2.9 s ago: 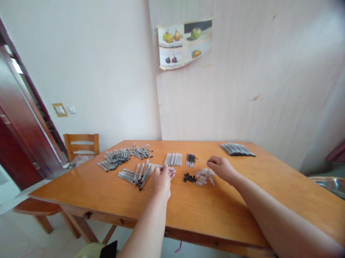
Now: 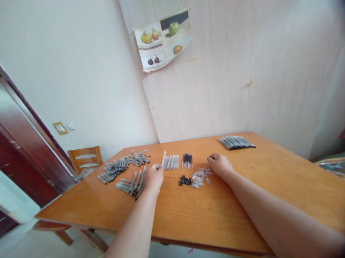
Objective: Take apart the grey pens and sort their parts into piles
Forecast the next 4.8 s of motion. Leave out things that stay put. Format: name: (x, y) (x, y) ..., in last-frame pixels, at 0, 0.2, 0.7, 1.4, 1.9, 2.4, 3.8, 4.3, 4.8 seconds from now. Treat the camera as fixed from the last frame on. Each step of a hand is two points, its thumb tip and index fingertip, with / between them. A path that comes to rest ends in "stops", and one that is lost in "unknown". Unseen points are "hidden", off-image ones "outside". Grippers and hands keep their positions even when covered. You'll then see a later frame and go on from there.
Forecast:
black ink refill: hidden hidden hidden hidden hidden (187, 158) (187, 157) (187, 158) (182, 151)
left hand: (163, 168)/(163, 168) (162, 166)/(163, 169) (166, 164)/(166, 169) (180, 162)/(180, 165) (183, 164)/(183, 166) (191, 162)/(185, 164) (189, 162)/(186, 163) (188, 163)/(185, 164) (181, 157)/(181, 159)

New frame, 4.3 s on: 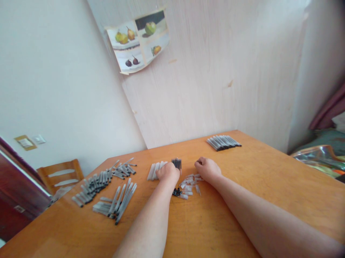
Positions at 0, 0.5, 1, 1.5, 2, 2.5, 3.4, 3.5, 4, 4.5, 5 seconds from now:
black ink refill: (176, 164) (170, 157) (169, 157) (172, 164) (172, 167) (172, 167) hidden hidden hidden hidden hidden
grey pen: hidden hidden hidden hidden hidden hidden (103, 206) (103, 206) (128, 176) (178, 171) (176, 177)
clear pen cap: hidden hidden hidden hidden hidden hidden hidden hidden (133, 164) (185, 162) (181, 170)
left hand: (177, 170)/(174, 171) (169, 165)/(169, 167) (168, 165)/(168, 168) (172, 168)/(171, 171) (168, 169)/(168, 170) (146, 184)/(145, 184) (117, 205)/(113, 209) (114, 207)/(111, 210) (123, 188)/(124, 188) (169, 185)/(170, 183) (176, 187)/(174, 189)
right hand: (198, 164)/(198, 168) (198, 164)/(198, 168) (197, 164)/(197, 167) (197, 164)/(198, 167) (198, 164)/(198, 168) (197, 164)/(198, 168) (197, 165)/(198, 167) (197, 165)/(198, 167) (197, 164)/(198, 167) (189, 156)/(181, 165) (181, 163)/(180, 174)

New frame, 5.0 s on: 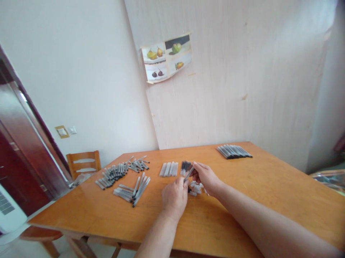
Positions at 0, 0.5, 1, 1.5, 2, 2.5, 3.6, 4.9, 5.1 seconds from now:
grey pen: (188, 175) (189, 173) (176, 173) (172, 173) (172, 172) (169, 173) (171, 174) (167, 175) (168, 175)
clear pen cap: (192, 168) (194, 166) (204, 174) (208, 176) (207, 177) (206, 177) hidden hidden hidden
left hand: (187, 183)/(185, 185) (187, 182)/(187, 187) (176, 178)/(178, 182) (175, 177)/(177, 181) (175, 178)/(177, 181) (172, 176)/(175, 178) (176, 177)/(176, 175) stops
right hand: (193, 163)/(191, 172) (198, 158)/(197, 166) (202, 167)/(200, 170) (208, 172)/(207, 172) (209, 174)/(208, 177) (207, 171)/(208, 175) (182, 185)/(186, 191) (182, 185)/(184, 189) (182, 186)/(183, 189)

